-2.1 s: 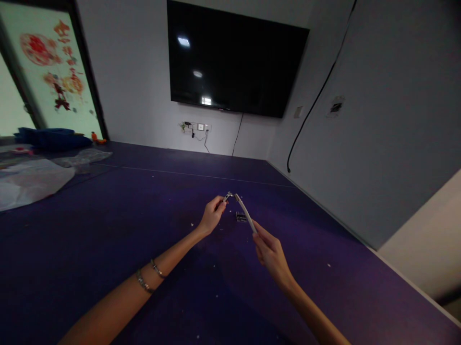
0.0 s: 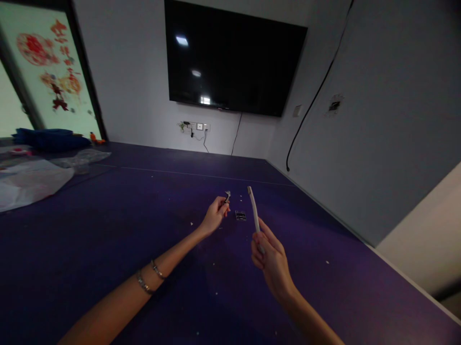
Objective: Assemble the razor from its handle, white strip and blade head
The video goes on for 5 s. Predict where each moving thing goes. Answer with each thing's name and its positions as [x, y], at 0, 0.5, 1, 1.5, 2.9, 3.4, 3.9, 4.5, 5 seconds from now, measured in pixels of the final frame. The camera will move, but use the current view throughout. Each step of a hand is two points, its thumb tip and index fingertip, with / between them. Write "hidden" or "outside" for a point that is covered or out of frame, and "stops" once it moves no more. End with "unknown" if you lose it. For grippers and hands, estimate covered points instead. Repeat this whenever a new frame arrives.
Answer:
grey and black razor handle: [227, 199] [226, 201] [228, 204] [228, 205] [228, 206] [232, 208] [231, 209] stops
long curved white strip: [256, 217] [267, 191] [249, 201] [249, 202] [254, 203] [253, 202] [252, 204] [260, 197] [256, 195]
left hand: [228, 203]/[228, 204] [231, 205]/[225, 204] [233, 208]/[226, 207] [232, 208]/[226, 207] [232, 209]/[227, 208] [237, 210]/[232, 211] [237, 210]/[231, 211] [230, 202]/[233, 205] [231, 206]/[234, 207]
right hand: [257, 233]/[254, 219] [267, 203]/[260, 200] [254, 200]/[258, 214] [256, 201]/[261, 213] [258, 202]/[264, 213] [258, 202]/[263, 212] [258, 203]/[262, 212] [266, 200]/[267, 208] [262, 198]/[259, 204]

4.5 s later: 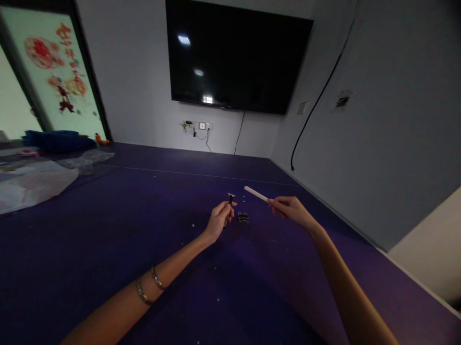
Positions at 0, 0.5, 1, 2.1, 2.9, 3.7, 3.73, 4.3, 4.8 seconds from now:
grey and black razor handle: [230, 205] [231, 208] [230, 205] [227, 208] [229, 208] [231, 210] [231, 210] [235, 214] [235, 215]
long curved white strip: [264, 198] [260, 197] [261, 197] [245, 220] [250, 223] [255, 224] [254, 227] [251, 234] [249, 233]
left hand: [232, 204]/[236, 206] [234, 208]/[237, 208] [232, 207]/[235, 206] [228, 207]/[234, 207] [228, 209]/[236, 207] [231, 211]/[237, 209] [231, 211]/[238, 209] [232, 216]/[241, 215] [232, 217]/[241, 216]
right hand: [270, 201]/[271, 210] [266, 199]/[263, 206] [259, 199]/[257, 205] [245, 221]/[241, 227] [250, 227]/[244, 233] [256, 229]/[249, 235] [256, 229]/[249, 235] [256, 233]/[250, 238] [254, 233]/[248, 239]

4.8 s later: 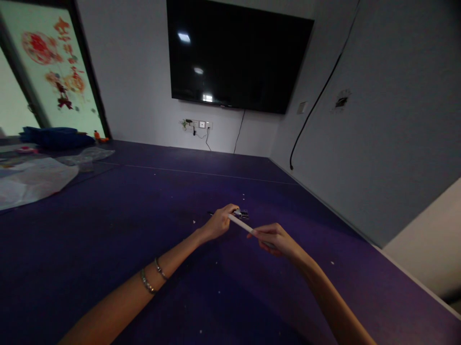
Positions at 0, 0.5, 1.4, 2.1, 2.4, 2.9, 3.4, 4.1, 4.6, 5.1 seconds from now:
grey and black razor handle: [235, 212] [233, 209] [231, 219] [232, 221] [231, 221] [231, 220] [230, 218] [229, 214] [228, 213] [230, 223]
long curved white strip: [249, 229] [251, 226] [243, 223] [241, 224] [241, 225] [239, 228] [244, 228] [239, 229] [251, 193] [242, 201]
left hand: [232, 214]/[241, 213] [233, 211]/[239, 210] [234, 211]/[236, 212] [234, 214]/[237, 215] [234, 212]/[237, 214] [234, 211]/[236, 212] [235, 210]/[236, 210] [232, 207]/[234, 207] [231, 208]/[231, 208] [234, 217]/[231, 215]
right hand: [254, 229]/[248, 235] [257, 226]/[251, 232] [241, 221]/[241, 226] [237, 223]/[238, 229] [238, 223]/[237, 228] [237, 225]/[236, 231] [243, 224]/[241, 228] [239, 226]/[238, 230] [250, 196]/[249, 198] [241, 201]/[244, 207]

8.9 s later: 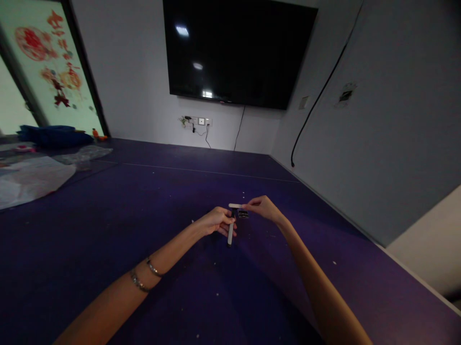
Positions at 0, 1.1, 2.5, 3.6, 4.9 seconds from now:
grey and black razor handle: [231, 228] [231, 226] [220, 206] [222, 209] [226, 211]
long curved white strip: [243, 206] [247, 202] [237, 225] [234, 232] [234, 232]
razor blade head with green stripe: hidden hidden hidden [240, 212] [242, 198]
left hand: [236, 223]/[235, 221] [235, 220]/[235, 219] [227, 200]/[226, 198] [228, 205]/[229, 204] [233, 210]/[231, 207]
right hand: [243, 205]/[246, 210] [246, 203]/[250, 209] [238, 215]/[239, 220] [247, 213]/[242, 211] [248, 201]/[242, 197]

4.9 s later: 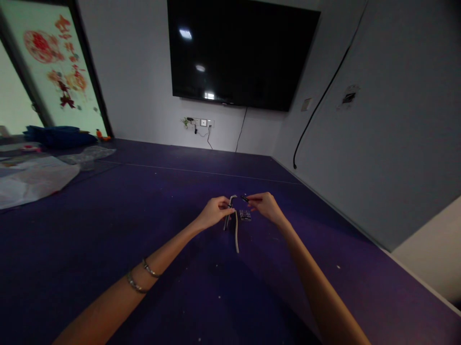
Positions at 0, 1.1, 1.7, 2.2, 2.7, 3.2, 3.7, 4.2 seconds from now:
grey and black razor handle: [228, 213] [234, 215] [234, 218] [234, 219] [232, 215] [227, 199] [228, 215] [227, 225]
razor blade head with green stripe: [244, 199] [237, 199] [237, 201] [238, 201] [238, 195] [221, 178] [225, 201] [227, 211]
left hand: [235, 212]/[233, 209] [241, 217]/[230, 222] [243, 218]/[229, 224] [244, 216]/[232, 222] [242, 211]/[232, 215] [227, 190]/[231, 194] [212, 205]/[212, 205] [209, 214]/[213, 213]
right hand: [250, 202]/[244, 199] [244, 202]/[238, 200] [245, 203]/[239, 203] [245, 203]/[239, 202] [244, 199]/[240, 194] [234, 203]/[232, 208] [229, 213]/[231, 223] [227, 225]/[231, 228]

